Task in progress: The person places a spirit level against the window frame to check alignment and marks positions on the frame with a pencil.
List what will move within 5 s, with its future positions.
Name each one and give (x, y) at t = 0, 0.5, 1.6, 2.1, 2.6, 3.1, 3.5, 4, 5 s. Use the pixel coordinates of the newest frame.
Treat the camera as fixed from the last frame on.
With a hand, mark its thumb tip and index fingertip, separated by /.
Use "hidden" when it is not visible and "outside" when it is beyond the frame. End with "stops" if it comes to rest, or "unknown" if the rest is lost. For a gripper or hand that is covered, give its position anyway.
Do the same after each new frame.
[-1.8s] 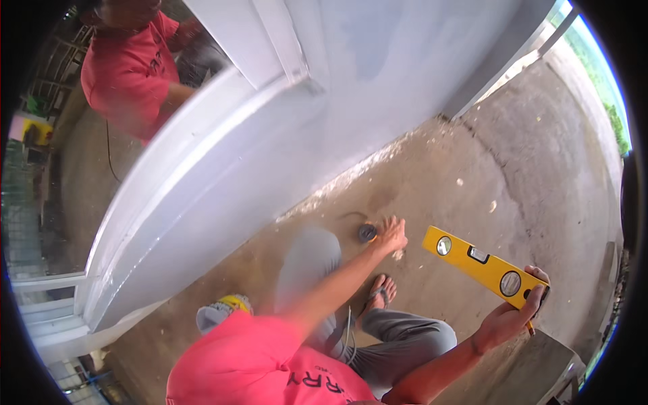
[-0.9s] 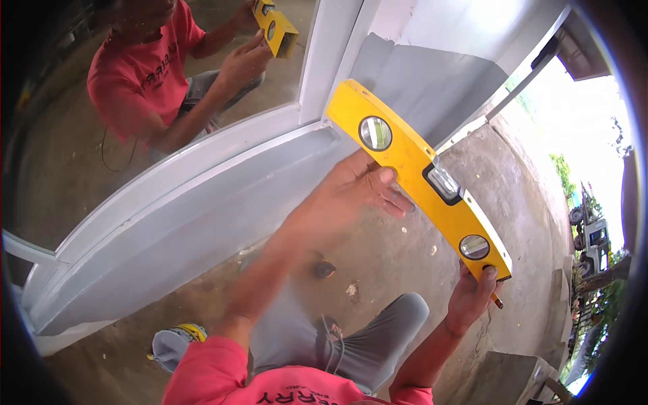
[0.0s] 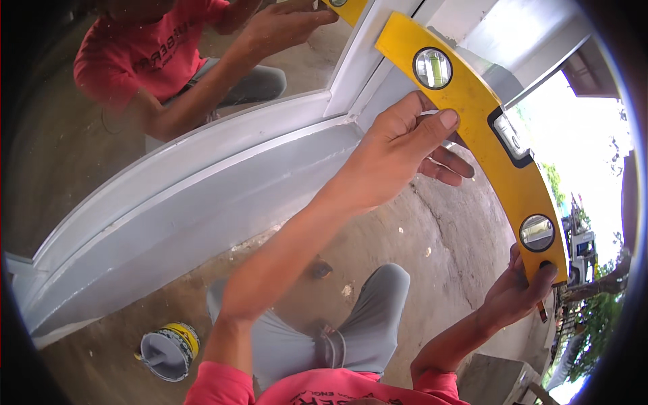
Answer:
yellow spirit level: (493, 148) (512, 147) (499, 152) (489, 151) (211, 42) (234, 48) stops
orange pencil: (540, 307) (546, 303) (542, 293) (530, 287) (447, 134) (395, 83) (396, 84) (402, 82) (402, 81)
left hand: (451, 114)/(464, 111) (471, 109)/(472, 108) (460, 110)/(473, 103) (456, 112)/(464, 100) (114, 98)/(127, 51) (175, 78)/(185, 54) (186, 54)/(180, 58) (186, 61)/(180, 62) (190, 55)/(193, 62)
right hand: (560, 272)/(545, 246) (562, 270)/(538, 255) (558, 259)/(532, 255) (542, 257)/(526, 243) (419, 85)/(430, 63) (371, 57)/(386, 50) (379, 58)/(390, 49) (383, 51)/(396, 38) (376, 51)/(402, 42)

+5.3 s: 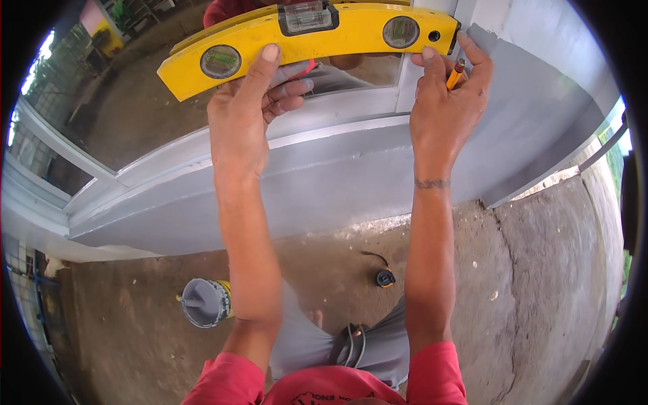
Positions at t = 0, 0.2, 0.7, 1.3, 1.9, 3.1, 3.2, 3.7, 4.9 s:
orange pencil: (454, 77) (454, 79) (453, 81) (458, 80) (458, 80) (541, 152) (536, 136) (483, 81) hidden
left hand: (273, 45)/(281, 53) (273, 45)/(281, 53) (281, 33)/(305, 52) (287, 30)/(306, 50) (286, 34)/(304, 48) (282, 29)/(322, 48) (279, 29)/(320, 47) (286, 34)/(311, 44) (286, 37)/(316, 47)
right hand: (431, 53)/(454, 44) (431, 55)/(454, 44) (431, 56)/(455, 43) (436, 54)/(458, 44) (436, 56)/(458, 44) (552, 123)/(530, 107) (541, 112)/(529, 96) (446, 55)/(457, 31) unknown

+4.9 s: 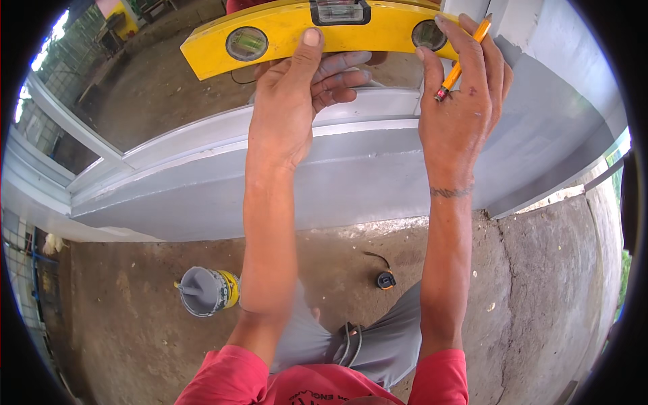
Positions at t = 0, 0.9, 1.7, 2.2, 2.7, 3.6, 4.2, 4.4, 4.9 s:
yellow spirit level: (340, 30) (340, 31) (337, 34) (339, 34) (345, 31) (344, 33) (344, 33) (357, 32) (326, 22)
orange pencil: hidden (463, 60) (478, 73) (533, 55) (508, 36) (501, 28) (538, 93) (497, 45) (230, 8)
left hand: (314, 27)/(341, 41) (324, 35)/(342, 40) (341, 33)/(355, 53) (340, 31)/(356, 49) (345, 29)/(362, 49) unknown

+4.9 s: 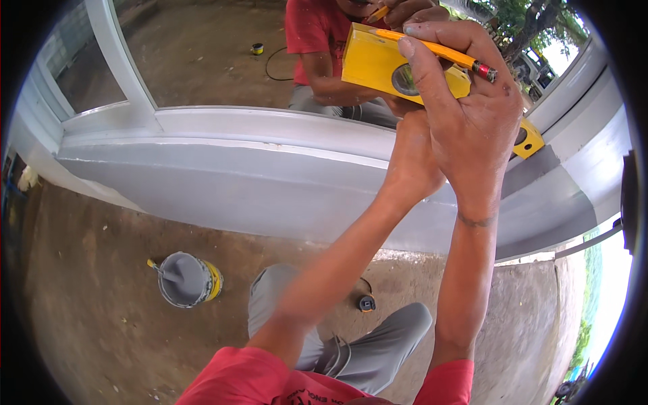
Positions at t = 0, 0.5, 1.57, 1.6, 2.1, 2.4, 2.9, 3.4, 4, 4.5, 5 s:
yellow spirit level: (451, 86) (456, 84) (472, 102) (470, 103) (389, 104) (256, 94) (271, 78) (461, 128) (454, 100) stops
orange pencil: (433, 48) (429, 47) (554, 156) (546, 154) (475, 143) (468, 171) (481, 187) (509, 200) (499, 175) (499, 173) (502, 170)
left hand: (466, 133)/(456, 129) (467, 136)/(456, 128) (476, 116)/(474, 129) (475, 114)/(474, 127) (393, 103)/(397, 115) (241, 96)/(272, 98) (254, 77)/(280, 82) (465, 128)/(453, 123) (467, 106)/(449, 108) (466, 103)/(449, 99) (472, 105)/(453, 96)
right hand: (410, 49)/(414, 35) (402, 47)/(407, 35) (526, 135)/(540, 111) (523, 143)/(540, 117) (445, 144)/(462, 113) (419, 155)/(451, 133) (453, 171)/(466, 156) (493, 184)/(520, 166) (481, 164)/(510, 144) (479, 161)/(509, 142) (483, 165)/(517, 140)

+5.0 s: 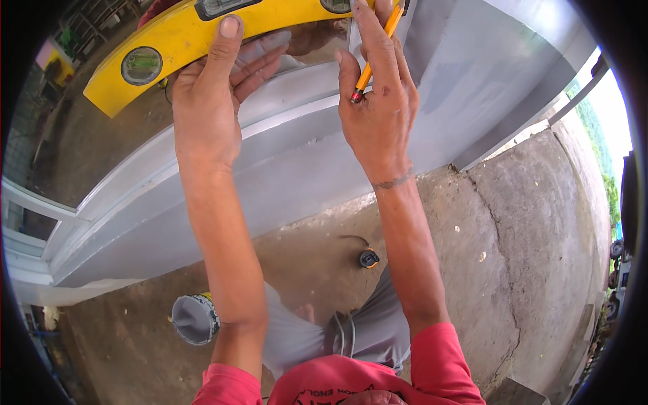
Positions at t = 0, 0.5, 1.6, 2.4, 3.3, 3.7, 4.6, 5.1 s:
yellow spirit level: (235, 18) (234, 21) (238, 25) (243, 21) (247, 16) (256, 13) (242, 11) (251, 15)
orange pencil: (378, 49) (374, 50) (374, 48) (375, 49) (376, 54) (386, 48) (205, 6) (127, 22)
left hand: (238, 13)/(250, 18) (235, 15)/(249, 20) (243, 13)/(261, 24) (239, 15)/(257, 21) (239, 12)/(266, 22) (248, 14)/(270, 15) (265, 19)/(286, 30) (298, 28)/(299, 51)
right hand: (351, 59)/outside (353, 55)/outside (350, 53)/outside (351, 54)/(355, 3) (354, 54)/(356, 0) (356, 54)/(363, 1) (170, 11)/outside (111, 42)/(103, 34)

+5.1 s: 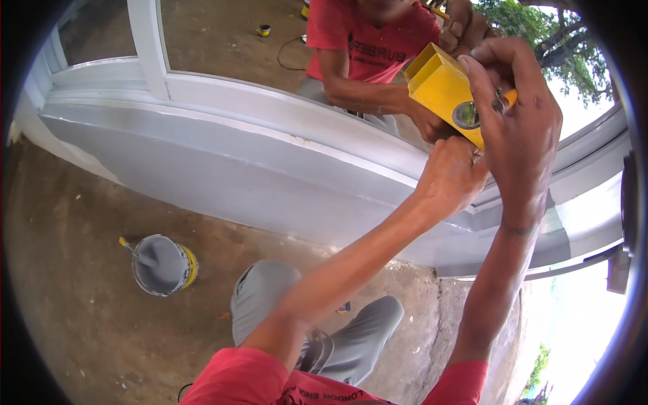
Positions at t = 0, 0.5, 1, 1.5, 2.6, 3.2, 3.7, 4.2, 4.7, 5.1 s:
yellow spirit level: (474, 119) (485, 132) (490, 139) (486, 139) (493, 142) (421, 155) (286, 35) (293, 24) (290, 28) (284, 42)
orange pencil: (507, 99) (472, 55) (473, 62) (479, 81) hidden (473, 219) (443, 151) (453, 142) stops
left hand: (493, 164)/(473, 166) (496, 152)/(474, 166) (501, 155)/(478, 172) (496, 159)/(482, 160) (498, 152)/(486, 155) (427, 167)/(418, 164) (269, 34)/(285, 49) (279, 21)/(282, 44) (274, 26)/(279, 45) (268, 33)/(272, 41)
right hand: (472, 64)/(478, 52) (457, 51)/(463, 40) (463, 64)/(479, 58) (484, 70)/(492, 71) (519, 184)/(540, 163) (463, 193)/(494, 167) (419, 115)/(436, 108) (434, 104)/(442, 99) (432, 107)/(441, 99) (433, 108)/(444, 104)

